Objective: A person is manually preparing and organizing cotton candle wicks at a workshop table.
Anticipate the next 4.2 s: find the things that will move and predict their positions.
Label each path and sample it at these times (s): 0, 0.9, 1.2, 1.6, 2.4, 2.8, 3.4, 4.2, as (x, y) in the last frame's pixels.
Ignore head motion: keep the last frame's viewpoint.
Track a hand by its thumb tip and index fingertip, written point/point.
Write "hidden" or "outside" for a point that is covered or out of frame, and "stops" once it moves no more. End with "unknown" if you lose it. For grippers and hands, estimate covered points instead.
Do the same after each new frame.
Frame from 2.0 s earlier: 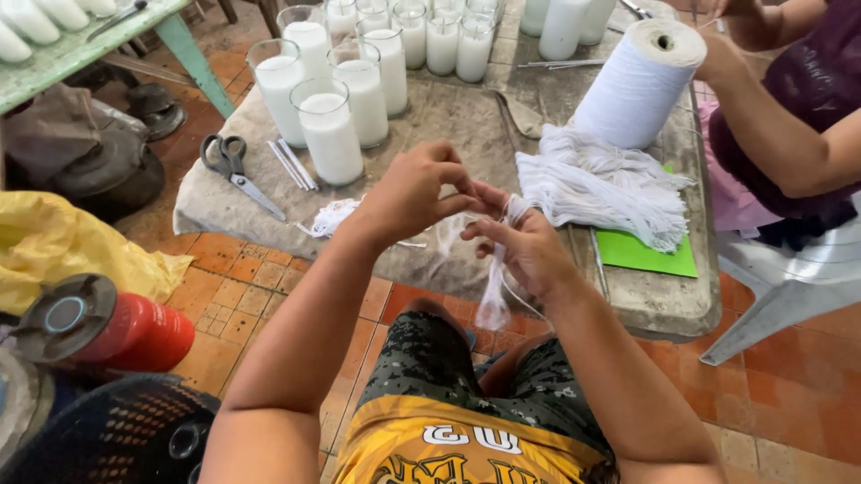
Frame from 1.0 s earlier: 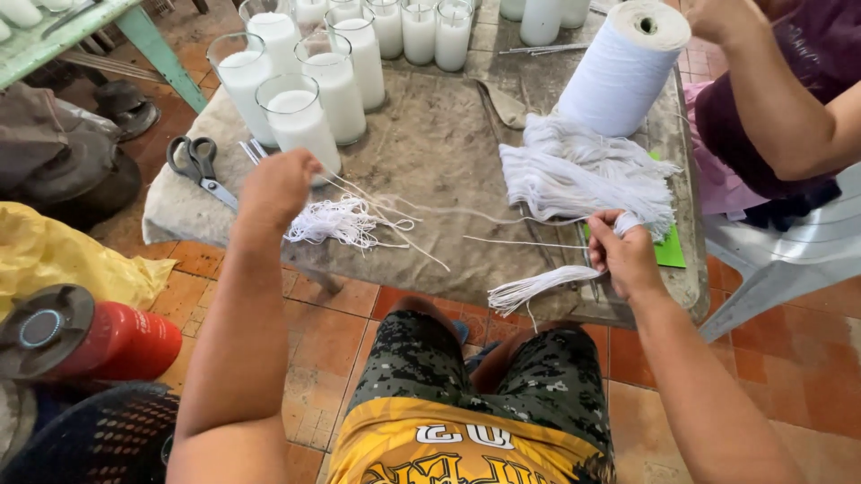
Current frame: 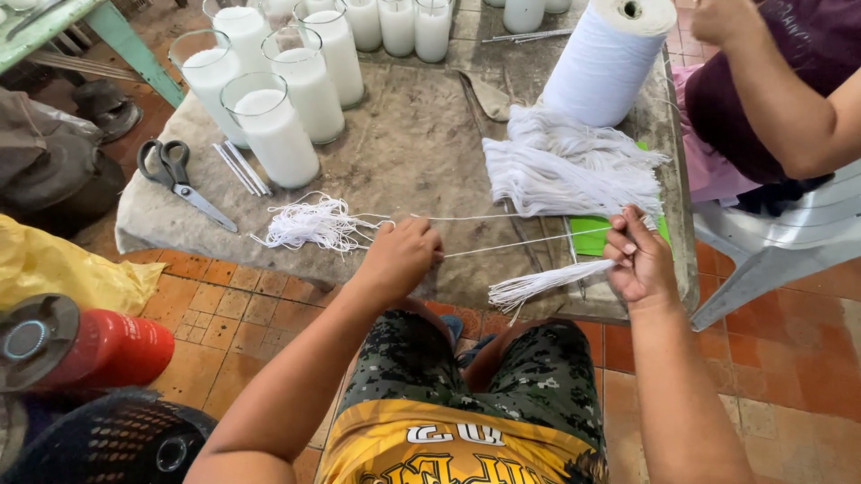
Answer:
bundle of looped white wicks: (579, 273) (580, 273) (621, 266) (560, 274) (513, 292) (539, 278) (533, 275) (666, 280)
left hand: (440, 256)/(431, 250) (437, 220)/(427, 214) (419, 199)/(419, 196) (500, 224)/(508, 209) (513, 257)/(513, 246) (500, 243)/(498, 237) (508, 243)/(508, 236) (409, 250)/(408, 242)
right hand: (629, 212)/(627, 211) (635, 217)/(636, 209) (658, 212)/(696, 200) (518, 239)/(549, 202) (507, 246)/(511, 249) (512, 241)/(514, 240) (548, 235)/(541, 250) (768, 230)/(814, 153)

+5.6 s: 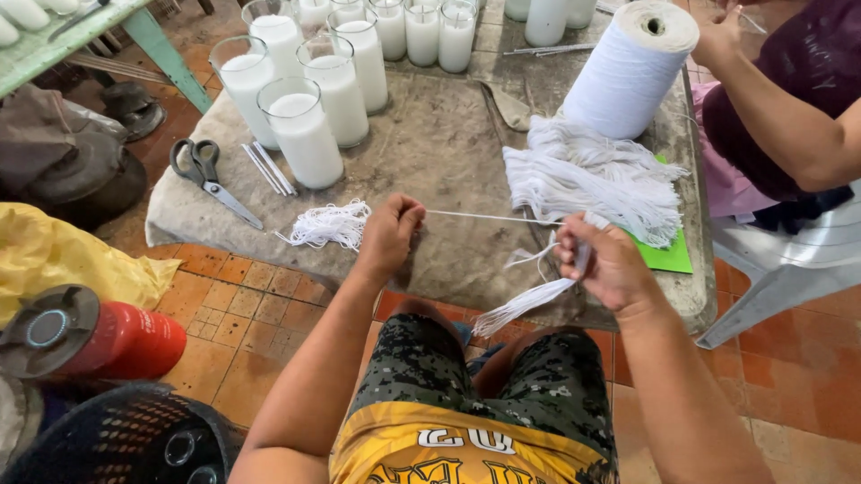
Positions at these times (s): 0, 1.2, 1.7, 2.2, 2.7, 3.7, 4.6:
bundle of looped white wicks: (545, 292) (596, 308) (603, 309) (630, 302) (665, 284) (523, 312) (554, 284)
left hand: (425, 210)/(426, 214) (401, 222)/(404, 217) (471, 216)/(464, 218) (440, 240)/(434, 245) (435, 223)/(429, 220) (540, 286)/(539, 279) (514, 252)/(511, 248)
right hand: (571, 223)/(567, 234) (623, 249)/(622, 259) (658, 237)/(650, 254) (657, 234)/(651, 253) (701, 219)/(701, 221) (523, 261)/(521, 274) (528, 249)/(537, 248)

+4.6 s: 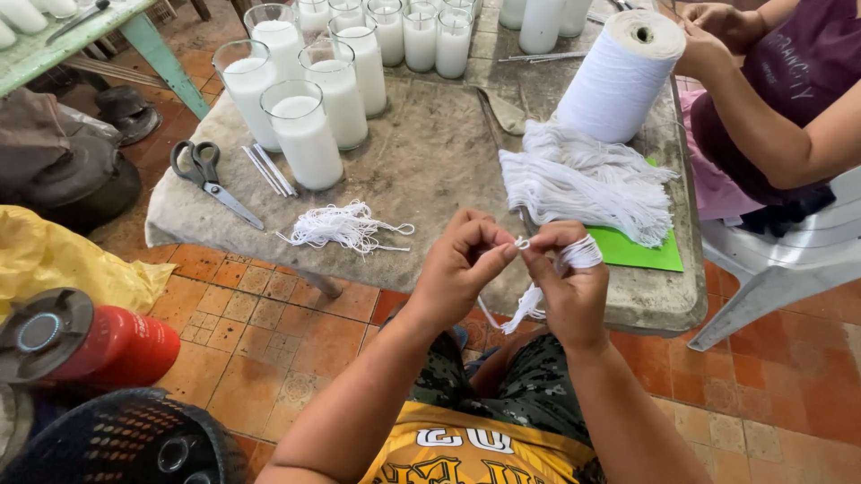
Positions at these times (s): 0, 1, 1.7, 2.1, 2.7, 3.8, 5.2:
bundle of looped white wicks: (552, 280) (647, 288) (503, 252) (485, 250) (666, 245) (563, 238) (650, 263)
tangled pile of loose white wicks: (336, 226) (336, 226) (336, 226) (407, 228) (320, 203) (319, 222) (319, 222)
left hand: (514, 248)/(511, 245) (424, 238)/(424, 242) (450, 205)/(441, 201) (472, 167)/(465, 167) (327, 179)/(327, 187) (455, 232)/(453, 231) (434, 208)/(428, 204)
right hand: (527, 246)/(535, 246) (767, 239)/(792, 175) (479, 235)/(472, 197) (453, 201)/(449, 192) (734, 173)/(739, 173) (533, 247)/(531, 252) (658, 218)/(667, 220)

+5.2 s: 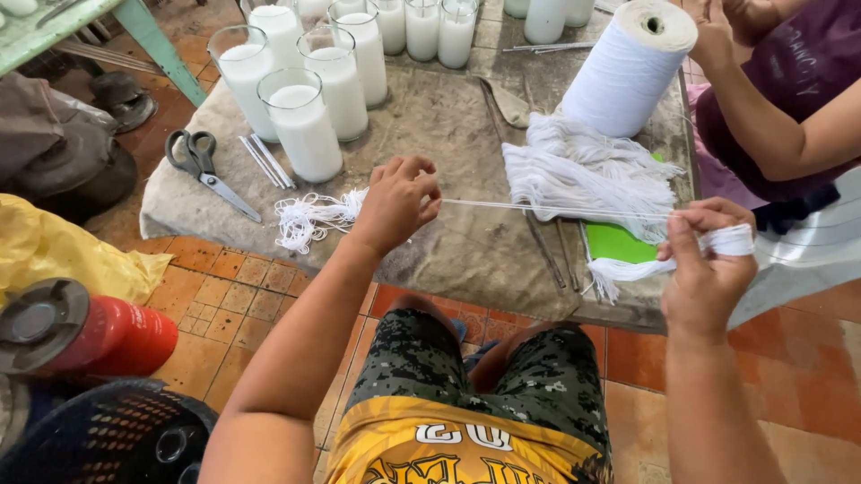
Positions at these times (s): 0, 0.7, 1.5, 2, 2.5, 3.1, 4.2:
bundle of looped white wicks: (659, 265) (596, 267) (565, 291) (569, 287) (557, 304) (542, 261) (599, 282)
tangled pile of loose white wicks: (316, 218) (316, 218) (316, 218) (316, 218) (316, 218) (316, 218) (332, 205)
left hand: (437, 204)/(431, 201) (537, 257)/(534, 247) (531, 262)/(527, 258) (531, 261)/(527, 252) (518, 264)/(520, 255) (510, 261)/(510, 260) (335, 193)/(326, 175)
right hand: (669, 218)/(678, 221) (544, 252)/(548, 241) (543, 250)/(544, 249) (560, 254)/(557, 265) (606, 300)/(598, 290) (568, 225)/(520, 210) (612, 229)/(610, 216)

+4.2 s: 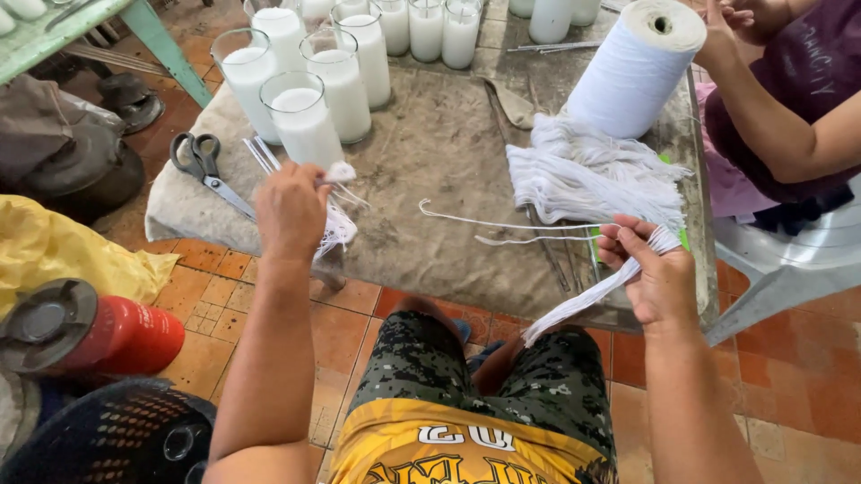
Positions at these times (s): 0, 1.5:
tangled pile of loose white wicks: (335, 208) (318, 225)
left hand: (338, 196)/(329, 179) (398, 210)/(399, 210)
right hand: (620, 233)/(617, 219) (666, 244)/(654, 242)

